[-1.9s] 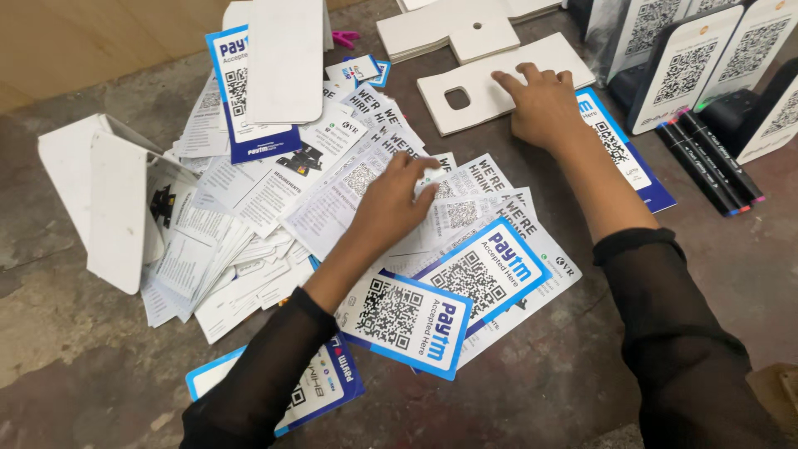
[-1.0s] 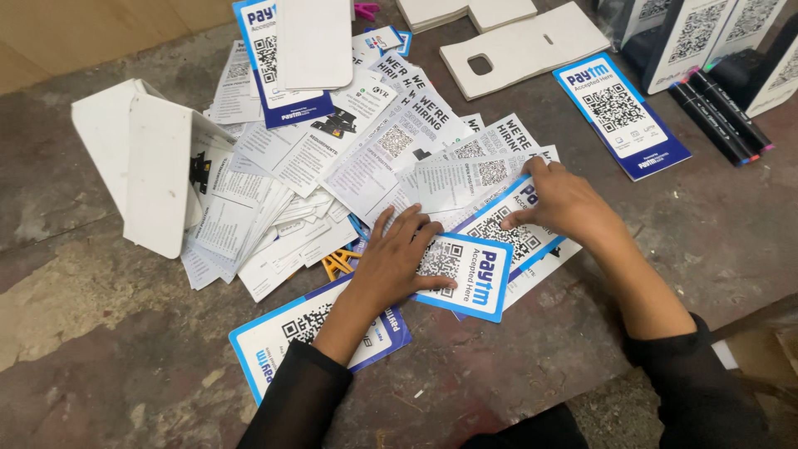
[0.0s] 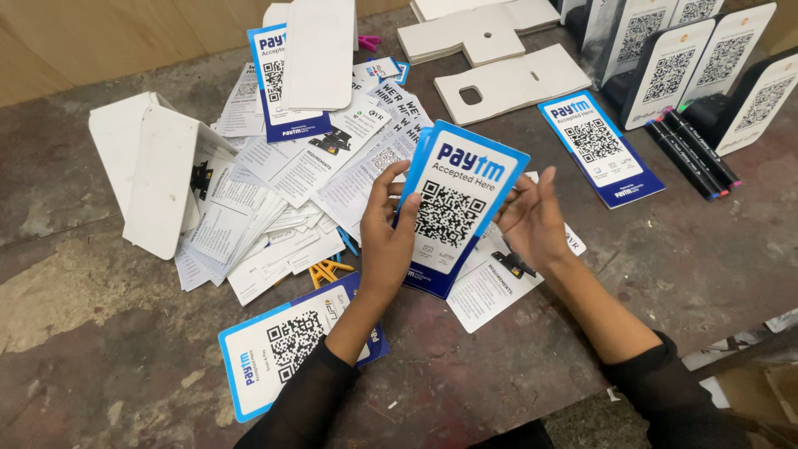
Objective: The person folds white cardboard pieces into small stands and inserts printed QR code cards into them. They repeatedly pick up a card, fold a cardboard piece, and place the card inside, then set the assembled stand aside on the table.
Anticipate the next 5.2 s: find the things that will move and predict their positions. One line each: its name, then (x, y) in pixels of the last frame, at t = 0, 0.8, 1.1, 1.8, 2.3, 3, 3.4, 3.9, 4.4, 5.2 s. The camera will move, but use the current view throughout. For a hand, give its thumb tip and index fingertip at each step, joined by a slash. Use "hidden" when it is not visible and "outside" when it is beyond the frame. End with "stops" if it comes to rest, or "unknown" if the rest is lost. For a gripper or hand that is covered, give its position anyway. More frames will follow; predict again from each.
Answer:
blue Paytm QR card: (454, 212) (474, 185) (456, 205) (456, 264) (481, 202) (464, 215) (460, 205) (459, 211) (456, 204) (457, 185)
Paytm BHIM UPI QR card: (301, 343) (301, 343) (312, 340) (402, 336) (410, 192) (453, 179) hidden hidden hidden hidden
left hand: (420, 198)/(410, 168) (360, 291)/(352, 260) (331, 332)/(325, 267) (434, 276)/(441, 264) (331, 181)/(337, 158) (411, 222)/(417, 201) (432, 231)/(422, 220) (437, 235)/(418, 217) (431, 225)/(417, 207) (273, 135)/(274, 132)
right hand: (541, 173)/(486, 166) (480, 209)/(478, 191) (467, 223)/(460, 205) (461, 295)/(438, 287) (485, 217)/(483, 205) (469, 222)/(464, 205) (473, 223)/(497, 181) (467, 225)/(479, 206) (463, 226)/(470, 195) (461, 212)/(462, 190)

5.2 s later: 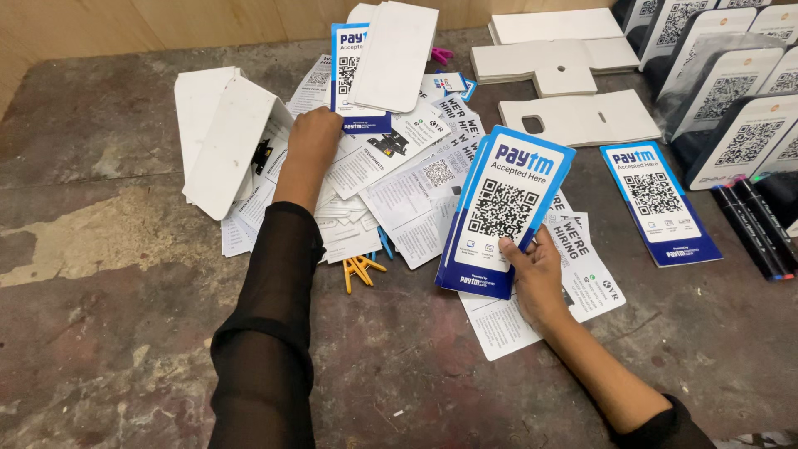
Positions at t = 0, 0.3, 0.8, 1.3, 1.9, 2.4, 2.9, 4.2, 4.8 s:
blue Paytm QR card: (505, 212) (498, 210) (499, 229) (502, 244) hidden hidden hidden hidden hidden
blue Paytm QR card: (358, 79) (343, 69) (470, 188) (500, 216) (502, 214) (523, 230) (505, 233) (666, 174) (653, 182)
left hand: (333, 132)/(334, 129) (331, 94)/(328, 93) (467, 248)/(471, 229) (467, 288)/(481, 269) (469, 288)/(471, 269) (453, 264)/(449, 223) (457, 265)/(452, 248) (567, 255)/(578, 245) (561, 256)/(577, 242)
right hand: (504, 239)/(508, 218) (498, 240)/(503, 219) (506, 240)/(510, 216) (516, 238)/(514, 216) (515, 234)/(519, 210) (523, 244)/(531, 222) (505, 255)/(511, 224) (693, 191)/(702, 170) (679, 195)/(697, 175)

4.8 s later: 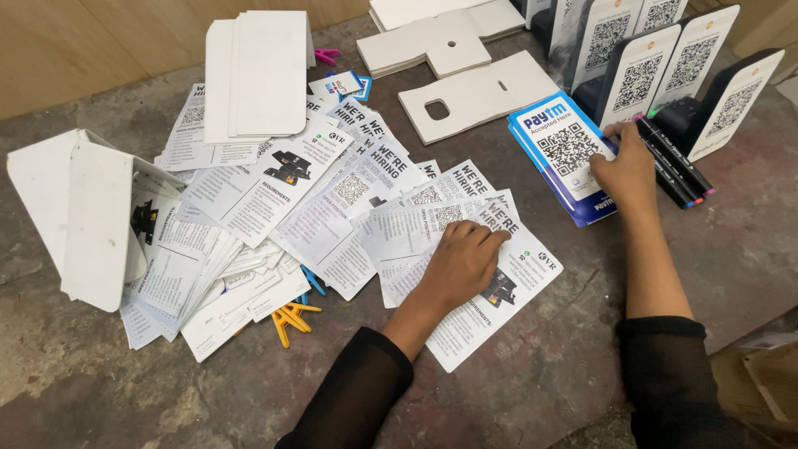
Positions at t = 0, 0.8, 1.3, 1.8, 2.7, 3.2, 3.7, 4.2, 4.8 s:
blue Paytm QR card: (570, 151) (564, 152) (563, 151) (561, 153) (568, 166) (566, 165) (566, 197) stops
bunch of We're Hiring flyers: (468, 272) (468, 272) (468, 272) (468, 272) (468, 272) (468, 272) (466, 276) (465, 299) (452, 298)
bunch of We're Hiring flyers: (345, 205) (345, 205) (345, 205) (345, 205) (345, 205) (345, 205) (345, 205) (347, 249) (342, 257)
left hand: (496, 254)/(507, 237) (498, 255)/(506, 242) (496, 256)/(506, 245) (495, 258)/(505, 246) (493, 258)/(503, 247) (495, 258)/(505, 247) (462, 234)/(446, 204) (414, 276)/(392, 247) (413, 270)/(392, 257)
right hand: (597, 156)/(608, 133) (584, 156)/(592, 140) (551, 158)/(557, 139) (531, 131)/(544, 106) (604, 198)/(595, 175) (615, 221)/(590, 194) (570, 241)/(537, 213) (464, 245)/(473, 200) (454, 239)/(468, 210)

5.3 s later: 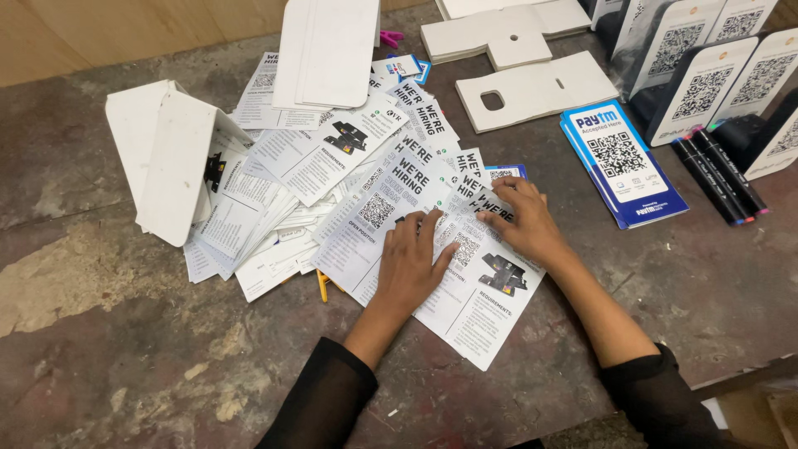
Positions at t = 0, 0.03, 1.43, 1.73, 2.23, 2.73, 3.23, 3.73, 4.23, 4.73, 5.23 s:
bunch of We're Hiring flyers: (474, 272) (474, 272) (476, 205) (477, 224) (473, 217) (592, 141) (673, 122) (628, 125) (538, 168) stops
bunch of We're Hiring flyers: (382, 222) (382, 222) (377, 219) (377, 219) (377, 219) (377, 219) (387, 214) (367, 211) (351, 214) stops
small Paytm QR card: (503, 177) (503, 177) (503, 177) (503, 177) (503, 177) (503, 177) (505, 174) (487, 202) (468, 222) (472, 228) (472, 228)
left hand: (456, 247)/(437, 213) (457, 247)/(437, 212) (429, 230)/(410, 204) (432, 238)/(406, 210) (429, 236)/(416, 216) (452, 231)/(450, 208) (514, 190)/(489, 150) (493, 223)/(474, 184) (475, 234)/(457, 206) stops
right hand: (480, 219)/(492, 196) (480, 220)/(492, 197) (503, 213)/(499, 203) (500, 228)/(518, 192) (497, 227)/(508, 196) (587, 169)/(599, 152) (646, 152)/(647, 149) (621, 147)/(620, 134) (559, 170)/(581, 142) (557, 170)/(562, 154) (546, 174)/(548, 157)

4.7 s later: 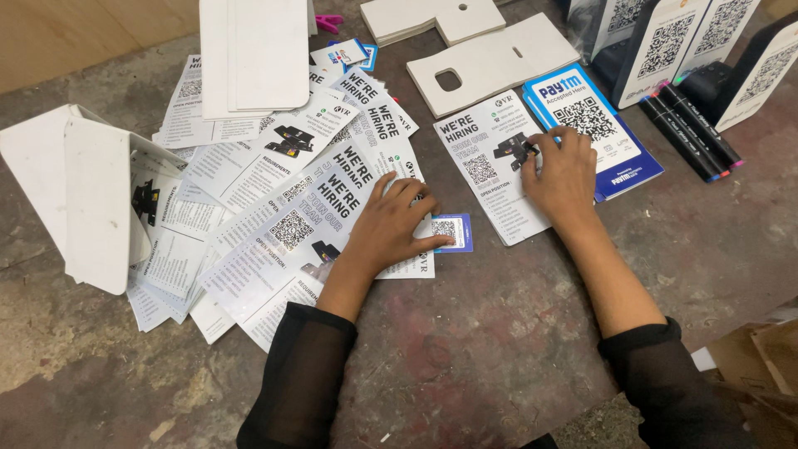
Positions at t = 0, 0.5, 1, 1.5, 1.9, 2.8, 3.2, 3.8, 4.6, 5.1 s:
bunch of We're Hiring flyers: (505, 165) (506, 168) (507, 172) (514, 208) stops
bunch of We're Hiring flyers: (312, 241) (312, 241) (312, 241) (328, 258) (332, 261) (357, 255) (380, 248) (399, 243) stops
left hand: (452, 244)/(430, 214) (453, 246)/(432, 212) (452, 244)/(433, 212) (367, 243)/(329, 184) (365, 266)/(314, 185) (386, 251)/(386, 180) (372, 221)/(356, 203) (354, 284)/(307, 248) (362, 289)/(341, 263) (353, 288)/(348, 270)
right hand: (531, 159)/(534, 141) (519, 166)/(519, 148) (496, 179)/(496, 167) (494, 182)/(496, 170) (438, 229)/(443, 196) (432, 228)/(442, 192) (461, 220)/(475, 156) (438, 253)/(440, 212) (431, 257)/(434, 229) (426, 254)/(426, 230)

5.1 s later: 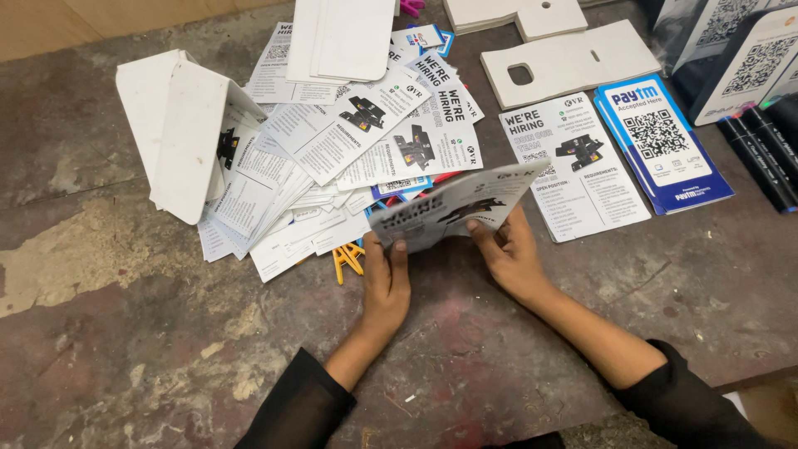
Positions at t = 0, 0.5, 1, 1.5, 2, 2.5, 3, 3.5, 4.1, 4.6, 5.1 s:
bunch of We're Hiring flyers: (453, 210) (505, 166) (579, 139) (569, 156) (565, 158) (566, 154) (565, 154) (566, 156) (571, 165) stops
We're Hiring flyer: (353, 125) (353, 125) (353, 125) (353, 125) (353, 125) (353, 125) (353, 125) (353, 125) (353, 125) (352, 122) (355, 143)
left hand: (400, 244)/(396, 227) (423, 245)/(411, 217) (487, 258)/(499, 235) (551, 237)/(566, 212) (551, 247)/(556, 228) (552, 246)/(563, 227) (552, 244)/(564, 222) (553, 244)/(568, 213) (427, 160)/(424, 127) (351, 143)/(366, 108) (359, 164)/(359, 152)
right hand: (472, 225)/(475, 202) (538, 183)/(535, 160) (616, 153)/(635, 132) (609, 164)/(630, 136) (602, 168)/(624, 144) (600, 164)/(621, 142) (597, 161)/(622, 140) (591, 161)/(620, 140) (546, 163)/(556, 145) (504, 188)/(506, 176) (486, 203)/(484, 197)

